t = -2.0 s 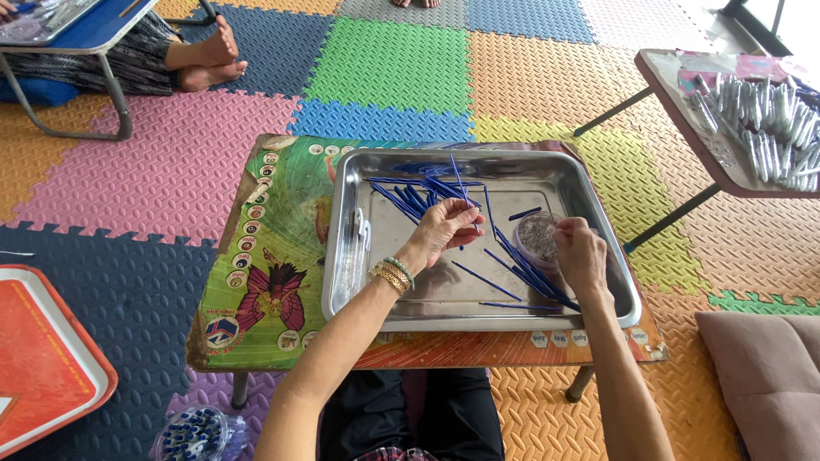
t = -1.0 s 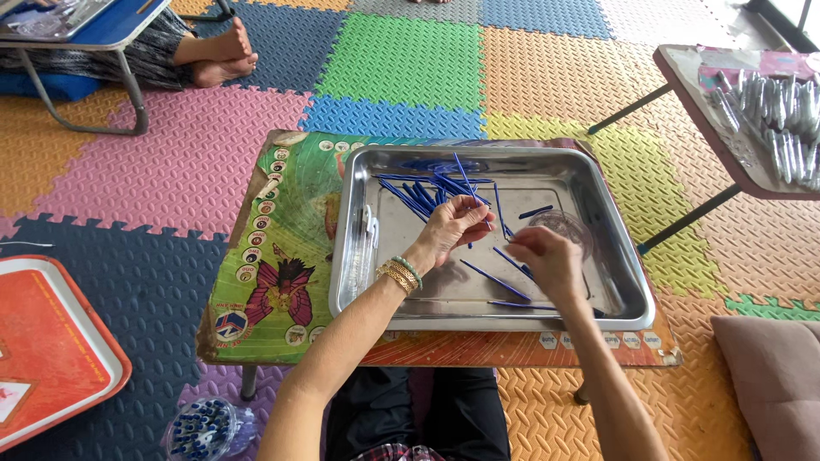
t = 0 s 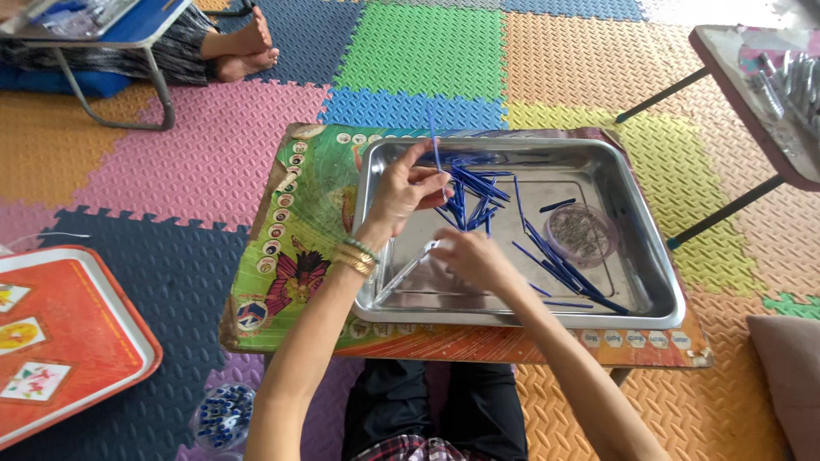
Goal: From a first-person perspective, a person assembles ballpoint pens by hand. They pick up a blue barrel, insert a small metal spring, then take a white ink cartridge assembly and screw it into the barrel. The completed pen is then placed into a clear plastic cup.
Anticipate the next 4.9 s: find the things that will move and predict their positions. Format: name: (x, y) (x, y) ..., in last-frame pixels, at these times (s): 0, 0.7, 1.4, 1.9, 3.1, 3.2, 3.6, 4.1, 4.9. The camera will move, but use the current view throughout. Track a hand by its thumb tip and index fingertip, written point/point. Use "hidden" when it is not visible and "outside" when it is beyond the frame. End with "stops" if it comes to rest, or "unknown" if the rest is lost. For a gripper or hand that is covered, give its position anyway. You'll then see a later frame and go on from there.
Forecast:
thin blue ink refill: (437, 154) (422, 139) (449, 153) (466, 154) hidden hidden hidden hidden hidden
clear pen barrel with white clip: (407, 271) (460, 242) (464, 234) (466, 235) (469, 237) (469, 238) (459, 240) (442, 233) (460, 237)
left hand: (448, 178)/(438, 144) (442, 171)/(441, 159) (465, 182)/(463, 167) (474, 188)/(475, 171) (482, 218)/(483, 184) (482, 223)/(484, 192) (462, 211)/(463, 196) (462, 206)/(470, 185) (496, 221)/(506, 203)
right hand: (436, 258)/(433, 249) (462, 234)/(474, 216) (461, 232)/(469, 222) (465, 233)/(474, 224) (467, 236)/(482, 230) (468, 236)/(484, 229) (531, 217)/(531, 212) (503, 215)/(489, 199) (528, 189)/(546, 163)

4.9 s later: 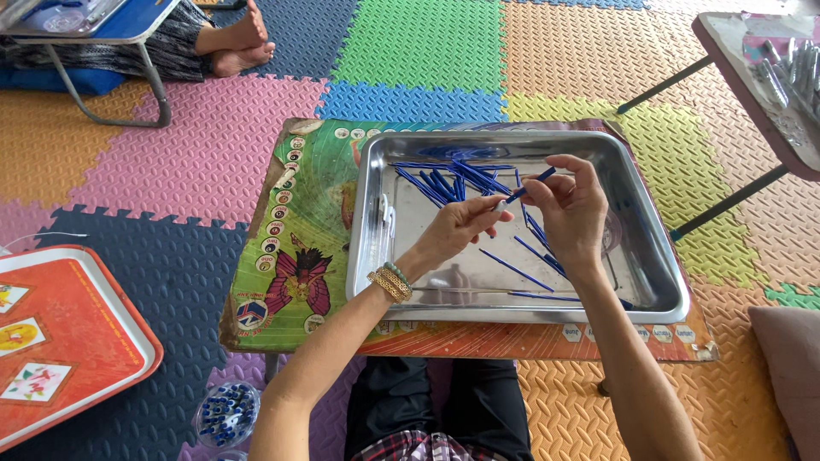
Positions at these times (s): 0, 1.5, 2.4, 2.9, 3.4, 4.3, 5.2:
clear pen barrel with white clip: (461, 233) (471, 247) (471, 244) (461, 239) (466, 238) (463, 250) (461, 251)
short blue pen plunger: (530, 184) (525, 202) (512, 204) hidden hidden hidden hidden
left hand: (497, 216)/(507, 198) (488, 223)/(504, 212) (486, 221)/(500, 211) (486, 211)/(496, 206) (490, 230)/(499, 222) stops
right hand: (530, 184)/(548, 157) (530, 189)/(536, 179) (516, 193)/(527, 185) (504, 204)/(504, 196) (504, 214)/(522, 207) (512, 206)/(527, 196) (514, 208)/(522, 197)

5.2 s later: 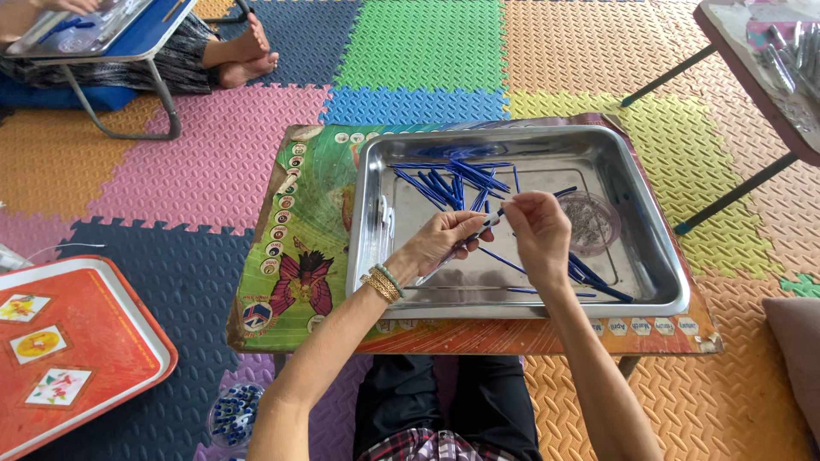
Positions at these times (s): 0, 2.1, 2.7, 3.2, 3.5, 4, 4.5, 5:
thin blue ink refill: hidden (534, 251) (520, 238) (530, 221) (512, 229) (501, 211) (505, 217) (493, 197)
right hand: (509, 205)/(517, 194) (540, 256)/(535, 245) (518, 242)/(520, 224) (539, 220)/(550, 209) (565, 236)/(569, 215) (570, 227)/(570, 214) (578, 222)/(575, 211) (560, 214)/(554, 203)

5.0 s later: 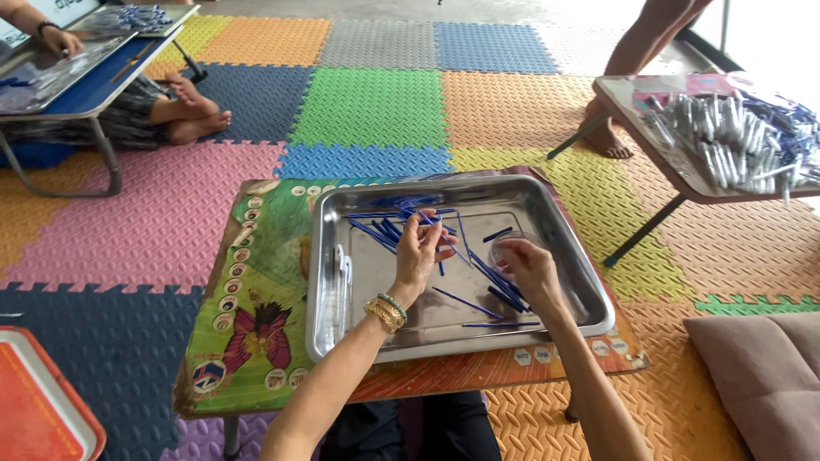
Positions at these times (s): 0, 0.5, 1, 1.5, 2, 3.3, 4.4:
thin blue ink refill: (445, 238) (450, 239) (449, 239) (449, 239) (462, 249) (486, 234) hidden
left hand: (438, 223)/(434, 212) (429, 219)/(423, 208) (429, 218)/(424, 210) (431, 218)/(426, 211) (468, 243)/(466, 233) (428, 286)/(446, 263) (437, 269)/(441, 230)
right hand: (503, 251)/(497, 241) (480, 257)/(483, 248) (478, 253)/(481, 247) (482, 253)/(486, 248) (460, 273)/(465, 261) (462, 254)/(469, 244) (501, 301)/(496, 294)

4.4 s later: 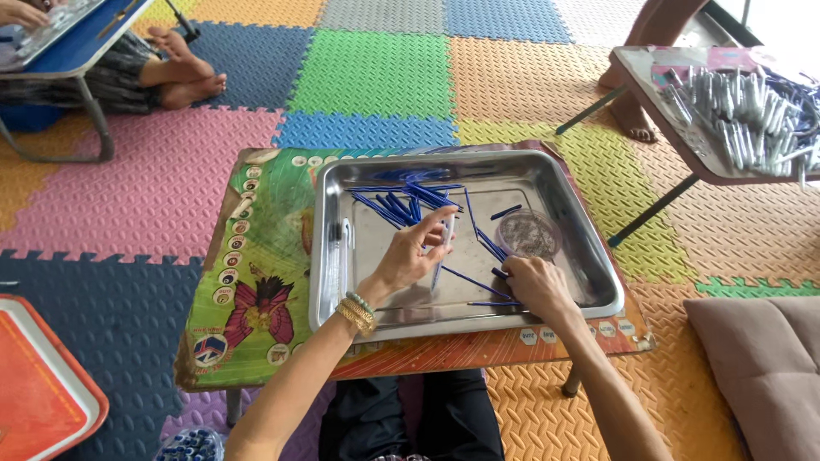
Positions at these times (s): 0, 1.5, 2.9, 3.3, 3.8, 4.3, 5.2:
clear pen barrel with white clip: (442, 252) (429, 256) (429, 255) (431, 252) (431, 254) (432, 250) (138, 447)
short blue pen plunger: (509, 278) (485, 213) (475, 218) (474, 216) (462, 220) hidden hidden
left hand: (448, 247)/(455, 207) (453, 246)/(465, 222) (453, 249)/(464, 223) (456, 250)/(468, 228) (456, 247)/(468, 233) (456, 243)/(465, 236) (151, 433)/(140, 413)
right hand: (511, 281)/(505, 273) (491, 212)/(506, 192) (483, 215)/(481, 199) (479, 215)/(482, 200) (463, 217)/(473, 203) (464, 229)/(467, 219) (470, 260)/(470, 253)

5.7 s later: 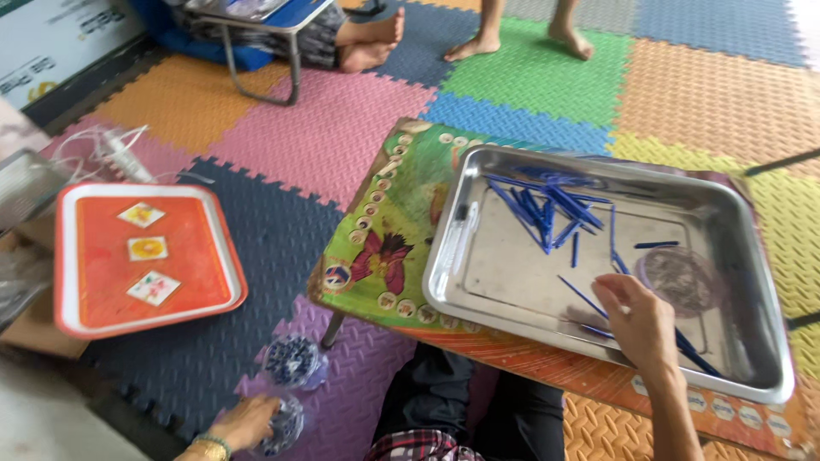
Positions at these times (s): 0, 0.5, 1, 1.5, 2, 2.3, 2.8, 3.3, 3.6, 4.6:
thin blue ink refill: (588, 302) (588, 302) (588, 302) (608, 302) (609, 269) (637, 239) (622, 234) (634, 238) (655, 260) (656, 257)
clear pen barrel with white clip: (466, 241) (471, 232) (509, 251) stops
left hand: (272, 422)/(279, 408) (481, 256)/(486, 248) (537, 265)/(545, 267) (584, 291)/(584, 296) (588, 281)/(596, 280) (616, 238)/(617, 230) (610, 230)/(608, 222) (620, 238)/(619, 231) (634, 246)/(633, 241) (622, 246)/(622, 243)
right hand: (599, 289)/(599, 284) (593, 298)/(599, 281) (667, 291)/(669, 279) (686, 283)/(685, 275) (694, 289)/(696, 275) (698, 283)/(695, 275) (706, 288)/(708, 272) (685, 290)/(676, 276) (681, 286)/(684, 274) (684, 276)/(690, 269)

